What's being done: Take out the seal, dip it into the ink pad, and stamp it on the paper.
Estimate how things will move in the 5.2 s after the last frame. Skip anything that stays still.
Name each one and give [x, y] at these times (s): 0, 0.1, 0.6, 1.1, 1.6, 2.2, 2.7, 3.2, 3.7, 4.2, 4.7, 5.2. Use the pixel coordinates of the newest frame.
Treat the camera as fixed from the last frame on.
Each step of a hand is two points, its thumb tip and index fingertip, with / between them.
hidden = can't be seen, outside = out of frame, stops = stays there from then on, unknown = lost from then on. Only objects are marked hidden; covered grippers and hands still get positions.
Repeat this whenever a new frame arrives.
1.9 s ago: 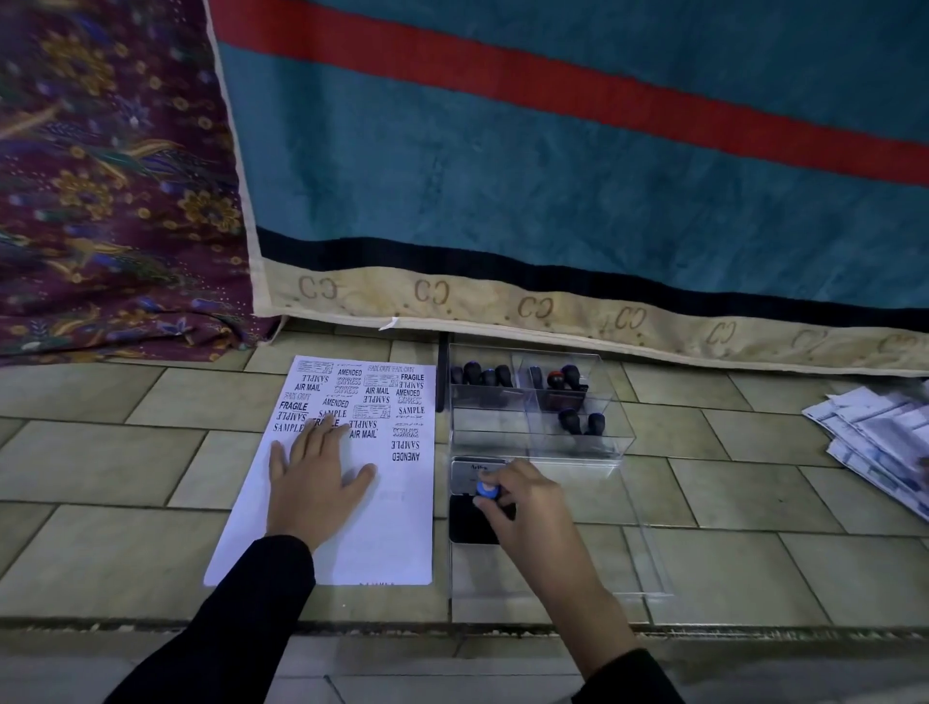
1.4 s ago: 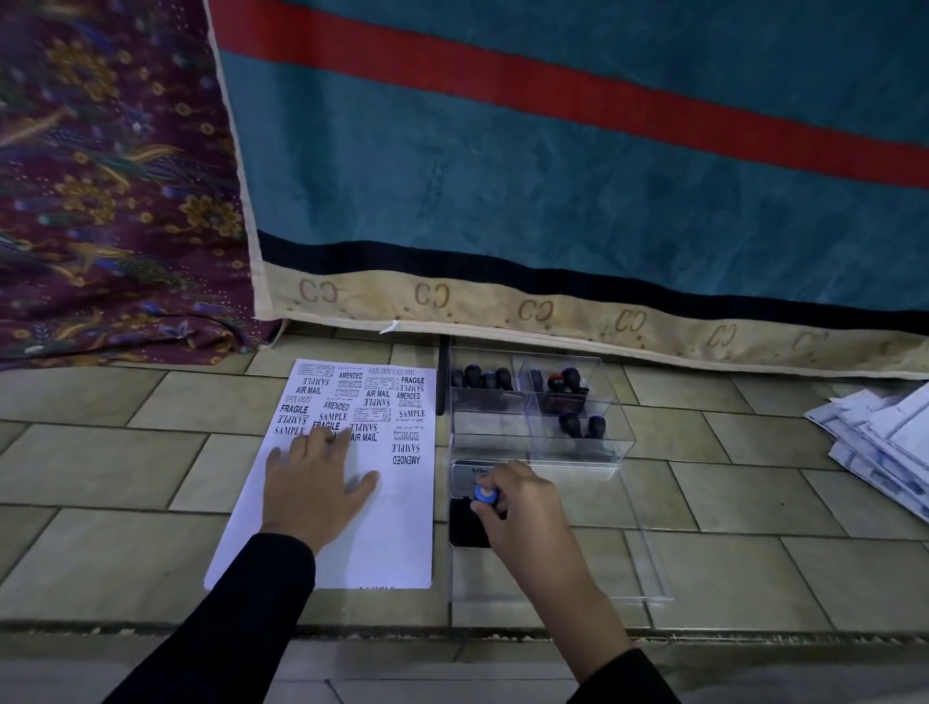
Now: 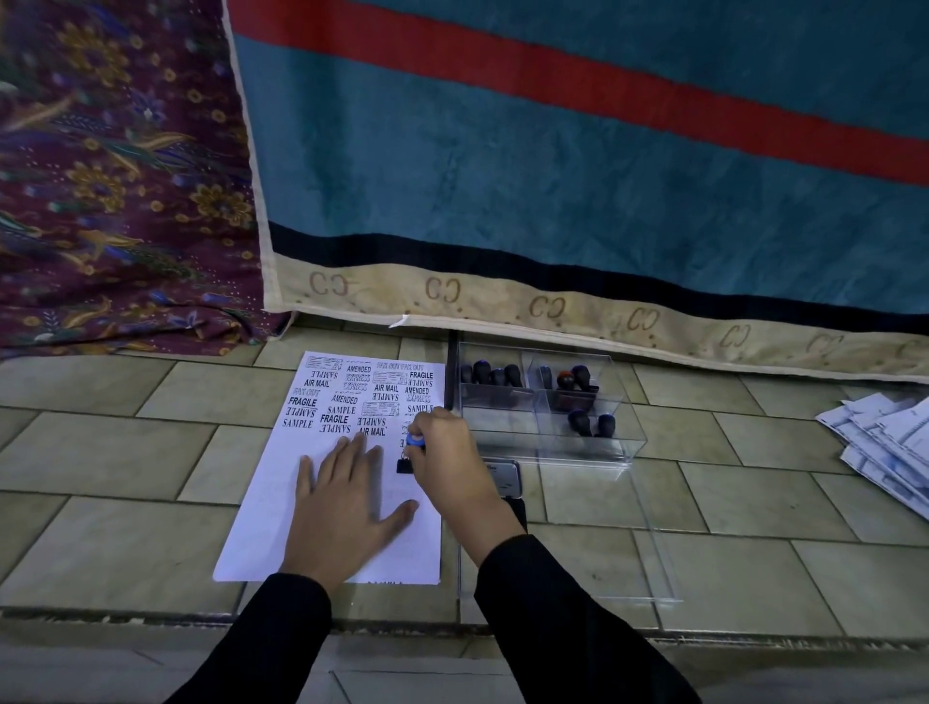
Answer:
light-blue-topped rubber stamp: [414, 450] [411, 449] [488, 377] [480, 412] [471, 423] stops
purple-topped rubber stamp: [579, 424] [579, 424] [579, 424] [579, 424] [582, 418] [585, 411] [544, 418] [500, 489] [500, 497] [500, 504] [477, 475] [420, 461]
left hand: [412, 497]/[376, 443] [411, 497]/[377, 444] [413, 499]/[377, 443] [414, 499]/[377, 443] [411, 498]/[377, 445] [397, 488]/[378, 444] [410, 500]/[379, 441] [442, 511]/[415, 460] [482, 538]/[452, 475] [483, 542]/[454, 482] [369, 459]/[363, 429] [360, 462]/[356, 434]
right hand: [422, 439]/[417, 432] [422, 437]/[417, 436] [484, 378]/[492, 367] [476, 397]/[485, 393] [574, 388]/[566, 392] [577, 401]/[586, 386] [540, 423]/[542, 393] [498, 497]/[485, 468] [488, 503]/[491, 483] [491, 511]/[496, 504] [473, 478]/[476, 464] [416, 460]/[421, 450]

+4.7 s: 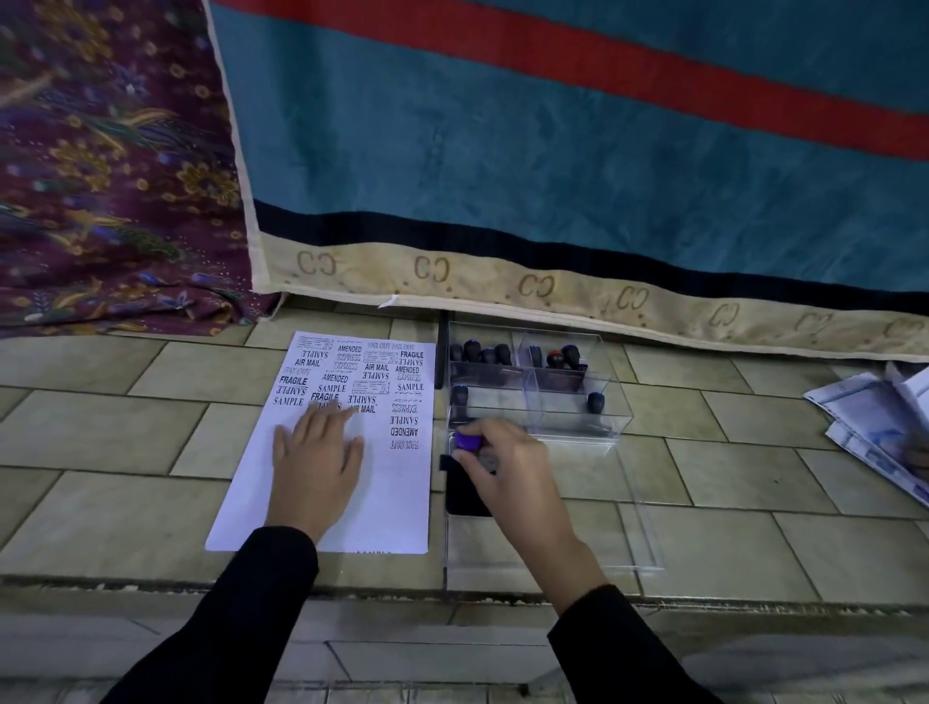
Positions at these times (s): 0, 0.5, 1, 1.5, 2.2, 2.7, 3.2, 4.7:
purple-topped rubber stamp: [463, 449] [407, 435] [401, 435] [402, 444] [518, 382] [496, 394] stops
dark-blue-topped rubber stamp: [595, 404] [595, 404] [595, 404] [595, 404] [595, 404] [595, 404] hidden [488, 468]
left hand: [358, 435]/[353, 407] [351, 439]/[346, 411] [352, 441]/[345, 414] [353, 442]/[344, 413] [352, 441]/[347, 416] [350, 440]/[346, 415] [348, 441]/[347, 413] [472, 516]/[452, 446]
right hand: [460, 451]/[462, 438] [404, 435]/[409, 426] [403, 431]/[405, 428] [406, 447]/[403, 441] [514, 374]/[523, 362] [513, 379]/[499, 377] [596, 391]/[593, 383] [478, 473]/[478, 455]

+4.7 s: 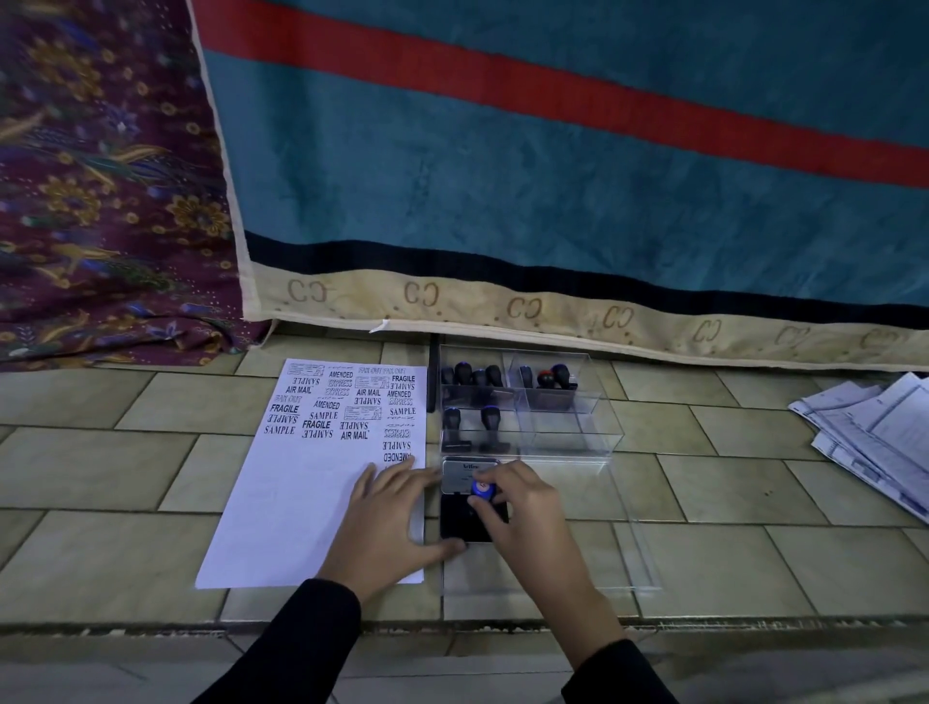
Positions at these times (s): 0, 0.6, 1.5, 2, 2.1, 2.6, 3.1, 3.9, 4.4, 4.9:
dark-blue-topped rubber stamp: [482, 492] [482, 497] [434, 479] [397, 476] [397, 476] [396, 477] [446, 384] [471, 410] stops
left hand: [468, 542]/[446, 470] [467, 539]/[445, 470] [329, 470]/[338, 447] stops
right hand: [472, 497]/[472, 479] [473, 499]/[477, 496] [429, 472]/[430, 460] [394, 468]/[398, 461] [394, 468]/[400, 463] [400, 466]/[402, 467] [440, 379]/[456, 360] [476, 390]/[475, 396] [553, 370]/[562, 369] [562, 373]/[570, 362]

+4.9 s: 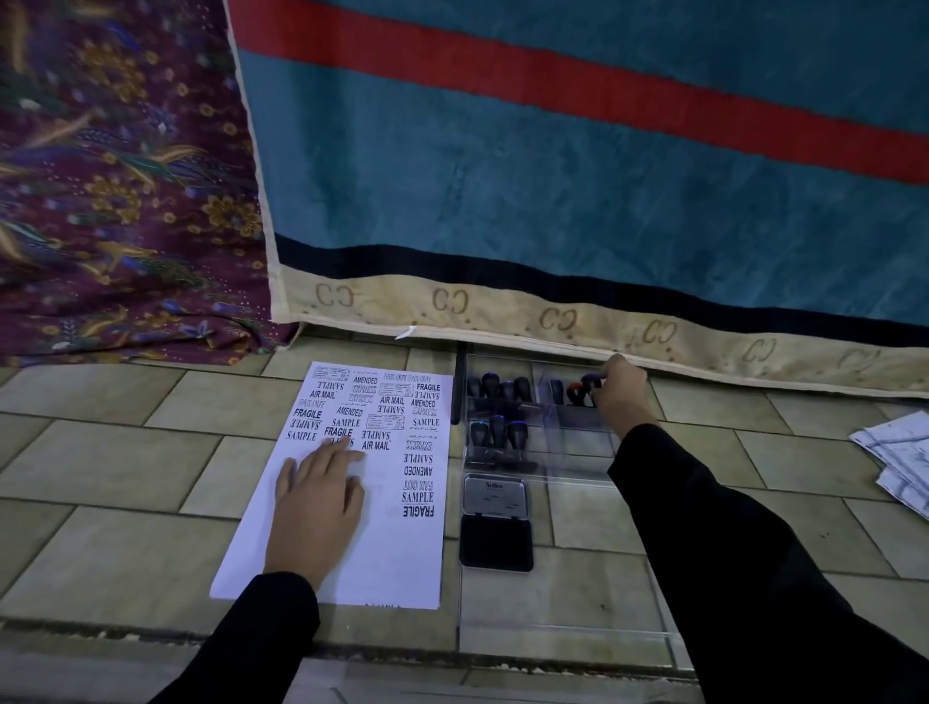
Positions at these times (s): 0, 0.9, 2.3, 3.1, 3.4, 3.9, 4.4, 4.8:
purple-topped rubber stamp: [594, 383] [530, 449] [498, 520] [420, 505] [414, 512] [420, 505] [476, 453] [593, 426]
left hand: [351, 479]/[360, 461] [352, 477]/[360, 451] [490, 576]/[468, 483] [370, 483]/[364, 453] stops
right hand: [595, 389]/[605, 378] [524, 456]/[526, 429] [487, 523]/[495, 518] [421, 505]/[415, 477] [414, 512]/[406, 487] [418, 504]/[417, 492] [468, 463]/[476, 434] [594, 418]/[599, 402]

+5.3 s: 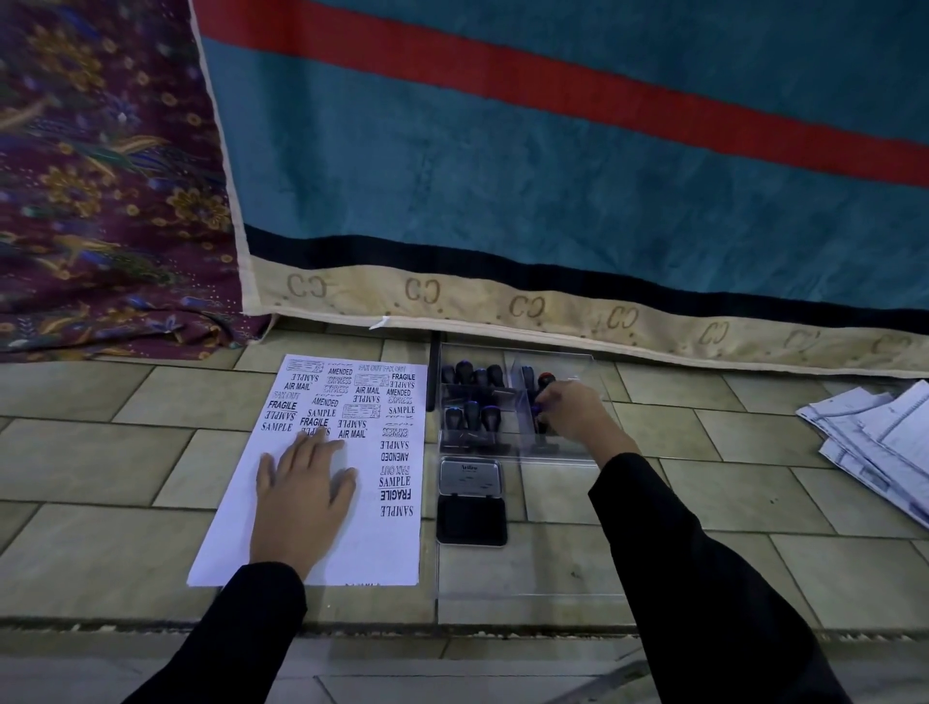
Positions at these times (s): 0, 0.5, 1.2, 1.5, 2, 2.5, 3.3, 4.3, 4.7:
red-topped rubber stamp: [546, 382] [544, 368] [549, 371] [548, 369] [571, 363] [538, 393] [472, 499] stops
left hand: [348, 469]/[341, 447] [348, 469]/[342, 444] [348, 468]/[341, 445] [348, 468]/[342, 446] [349, 469]/[341, 446] [348, 470]/[340, 441] [379, 491]/[339, 436] [458, 542]/[447, 480] [458, 543]/[447, 481]
right hand: [543, 408]/[534, 408] [543, 374]/[541, 370] [565, 362]/[555, 356] [538, 370]/[550, 367] [577, 362]/[575, 345] [541, 398]/[536, 373] [463, 503]/[461, 477] [460, 503]/[463, 479] [461, 497]/[466, 482]

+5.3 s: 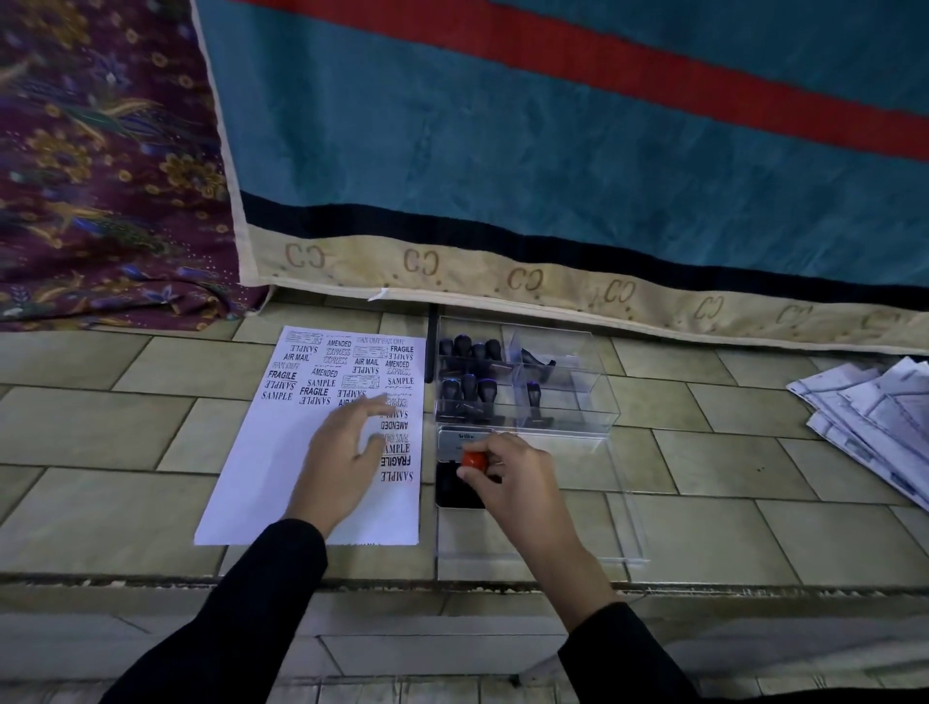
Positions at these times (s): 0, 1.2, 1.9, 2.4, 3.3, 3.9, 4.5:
red-topped rubber stamp: [473, 464] [385, 480] [386, 477] [581, 356] [562, 400] hidden hidden
left hand: [383, 433]/[399, 410] [334, 441]/[329, 413] stops
right hand: [459, 465]/[462, 443] [374, 477]/[382, 459] [374, 479]/[382, 457] [580, 343]/[590, 333] [571, 345]/[574, 354] [534, 352]/[532, 341] [523, 355]/[538, 331]

